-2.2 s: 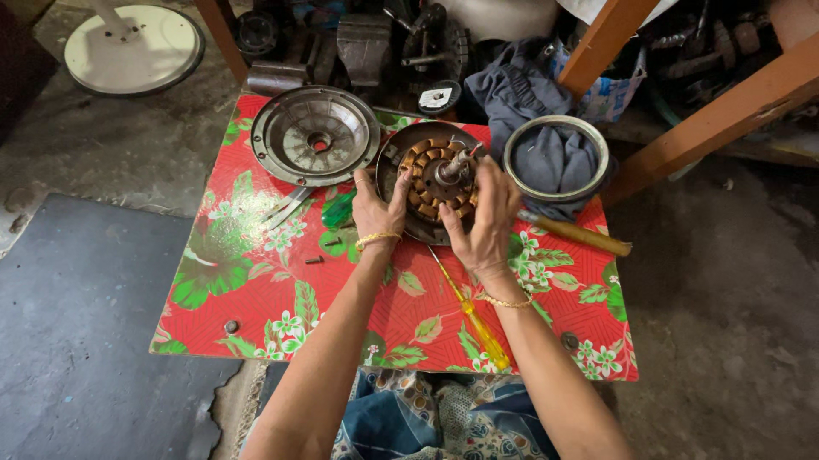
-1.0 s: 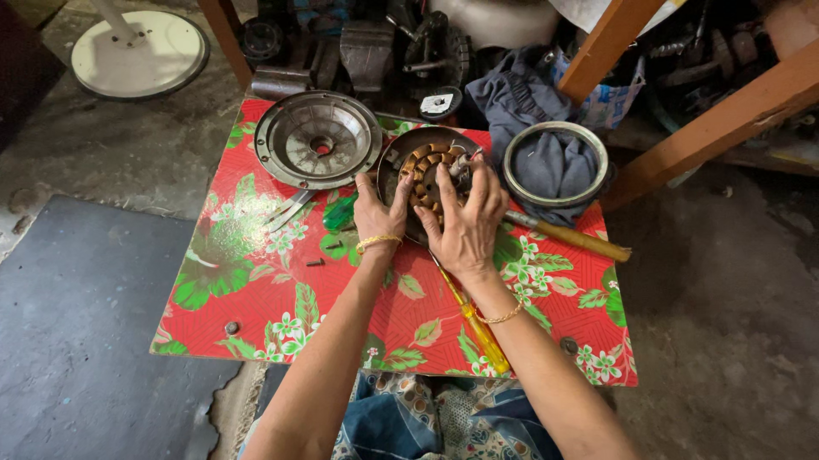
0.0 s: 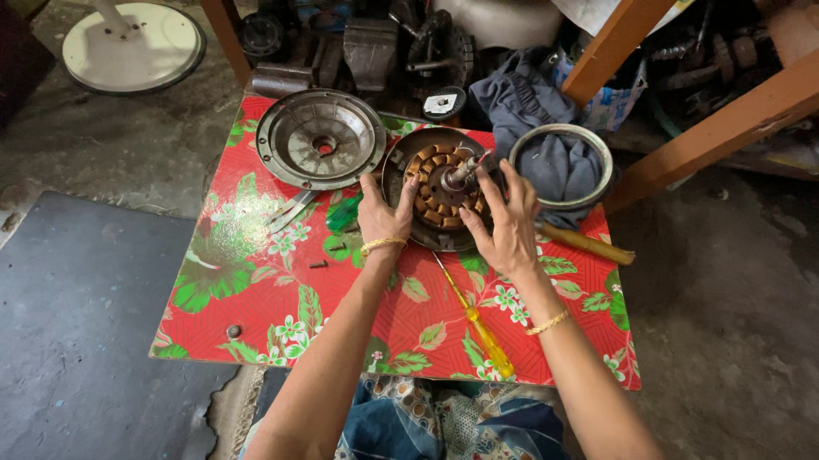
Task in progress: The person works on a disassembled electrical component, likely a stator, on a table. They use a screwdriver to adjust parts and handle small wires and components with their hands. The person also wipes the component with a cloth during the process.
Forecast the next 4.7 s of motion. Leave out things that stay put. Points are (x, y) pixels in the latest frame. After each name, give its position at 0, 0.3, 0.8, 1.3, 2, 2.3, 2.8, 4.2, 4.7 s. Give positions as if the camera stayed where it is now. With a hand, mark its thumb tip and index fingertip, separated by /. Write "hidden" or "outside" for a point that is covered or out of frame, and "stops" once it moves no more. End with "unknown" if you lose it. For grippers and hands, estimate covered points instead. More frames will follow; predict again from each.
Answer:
metal ring: (561, 166) (561, 166) (561, 166) (561, 166) (561, 166) (561, 166) (561, 166) (582, 233) (528, 283)
right hand: (462, 210)/(481, 168) (460, 210)/(455, 170) (459, 204)/(457, 170) (442, 230)/(469, 178) (437, 230)/(473, 175) (452, 226)/(484, 173) (451, 229)/(475, 183) (616, 196)/(663, 149) (556, 229)/(591, 201)

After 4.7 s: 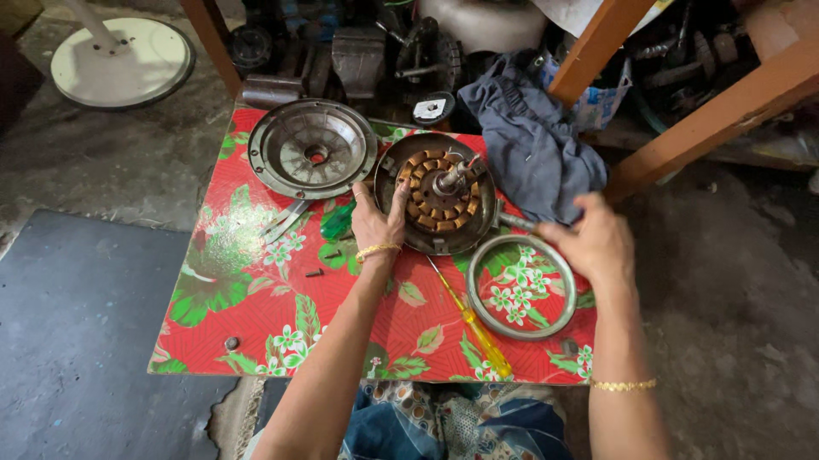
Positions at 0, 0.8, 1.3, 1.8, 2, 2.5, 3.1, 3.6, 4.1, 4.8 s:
left hand: (404, 184)/(370, 187) (377, 180)/(376, 181) (380, 179)/(378, 183) (385, 180)/(373, 177) (384, 186)/(376, 184) (384, 181)/(375, 179) (372, 183)/(371, 182) (374, 181)/(375, 182) (374, 180)/(373, 181) (385, 182)/(376, 180)
right hand: (546, 229)/(578, 200) (540, 189)/(559, 182) (535, 194)/(555, 186) (528, 191)/(551, 178) (473, 182)/(485, 164) (452, 164)/(458, 155) (458, 166)/(455, 146) (439, 156)/(461, 136) (437, 177)/(459, 166) (451, 135)/(467, 142)

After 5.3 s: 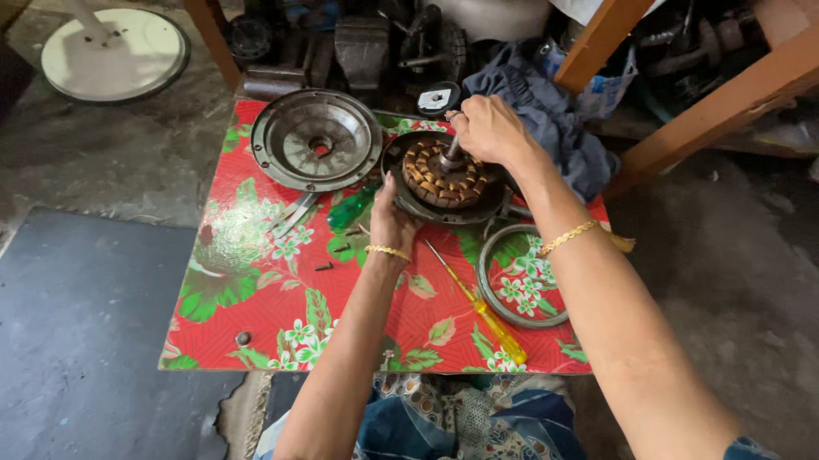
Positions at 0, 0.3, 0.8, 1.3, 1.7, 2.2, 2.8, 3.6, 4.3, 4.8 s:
left hand: (390, 178)/(405, 170) (412, 186)/(416, 177) (426, 204)/(418, 179) (427, 209)/(418, 176) (425, 209)/(418, 179) (422, 209)/(418, 180) (421, 210)/(417, 180) (415, 209)/(415, 184) (397, 186)/(386, 164) (395, 182)/(389, 161)
right hand: (460, 111)/(473, 124) (455, 111)/(470, 122) (457, 111)/(475, 126) (454, 114)/(481, 130) (445, 135)/(476, 133) (458, 134)/(461, 127) (449, 139)/(480, 141) (451, 147)/(459, 139) (434, 158)/(457, 147) (528, 195)/(550, 169)

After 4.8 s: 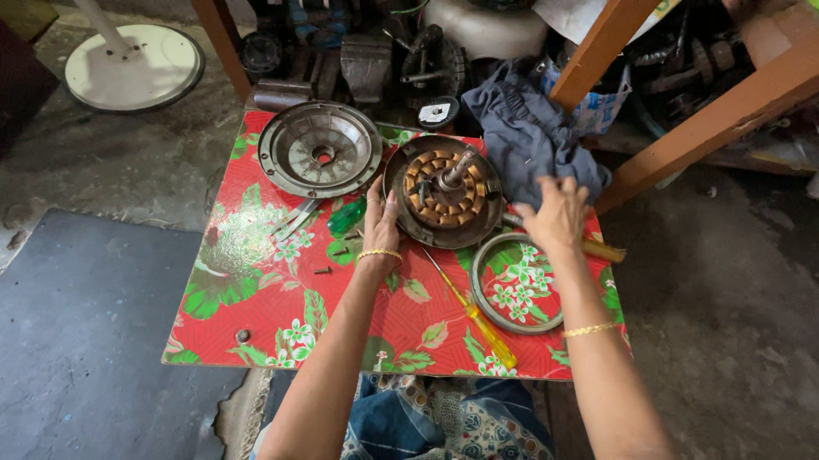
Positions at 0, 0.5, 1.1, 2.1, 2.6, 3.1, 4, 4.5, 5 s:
blue-gray cloth: (531, 138) (532, 139) (535, 154) (520, 155) (523, 154) (519, 150) (519, 144) (537, 141) (537, 141)
left hand: (391, 194)/(385, 174) (390, 195)/(381, 172) (387, 185)/(386, 166) (380, 193)/(377, 159) (381, 195)/(381, 165) (388, 200)/(395, 168) (386, 195)/(391, 166) (406, 184)/(397, 161) (466, 182)/(457, 157)
right hand: (521, 208)/(541, 183) (532, 195)/(544, 198) (511, 186)/(516, 183) (482, 204)/(496, 197) (487, 192)/(497, 189) (505, 189)/(503, 184) (520, 179)/(516, 172) (475, 172)/(477, 171) (470, 151)/(477, 162)

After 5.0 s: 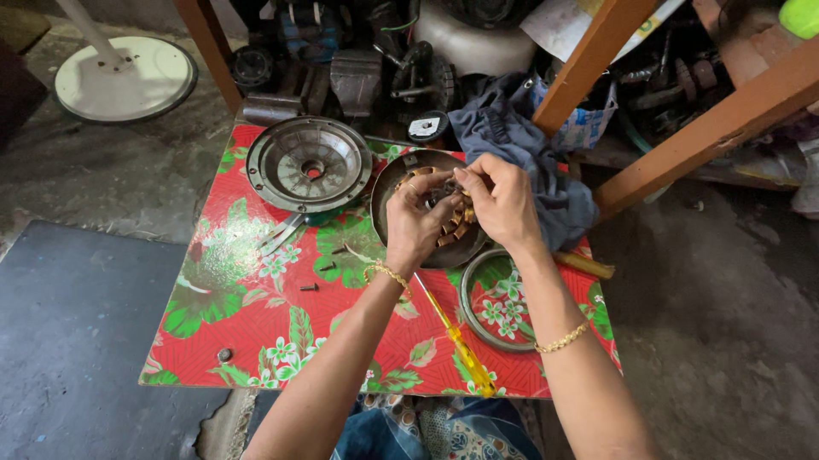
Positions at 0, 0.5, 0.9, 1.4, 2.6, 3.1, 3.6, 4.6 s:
left hand: (456, 199)/(448, 175) (448, 177)/(453, 180) (441, 168)/(445, 181) (426, 173)/(433, 159) (450, 187)/(454, 182) stops
right hand: (460, 169)/(467, 179) (464, 177)/(472, 191) (454, 213)/(464, 214) (447, 191)/(451, 178) (459, 169)/(460, 175) (475, 165)/(463, 168) (474, 176)/(468, 158) (453, 173)/(461, 172)

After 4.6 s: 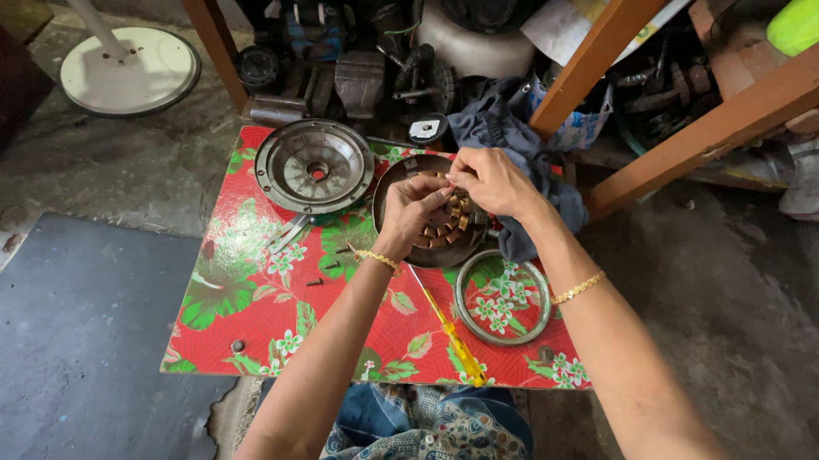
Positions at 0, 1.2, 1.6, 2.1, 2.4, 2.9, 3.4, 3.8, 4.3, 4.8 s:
left hand: (447, 188)/(451, 187) (441, 190)/(444, 183) (441, 191)/(445, 184) (426, 186)/(434, 186) (426, 181)/(432, 179) (424, 185)/(430, 183) (438, 185)/(442, 178) (430, 177)/(436, 178) (447, 185)/(448, 185) (434, 177)/(435, 183)
right hand: (451, 177)/(459, 176) (451, 183)/(457, 173) (451, 183)/(462, 169) (464, 184)/(459, 174) (465, 186)/(457, 181) (475, 168)/(474, 172) (457, 177)/(456, 181) (451, 181)/(454, 185) (466, 193)/(462, 179) (461, 187)/(465, 189)

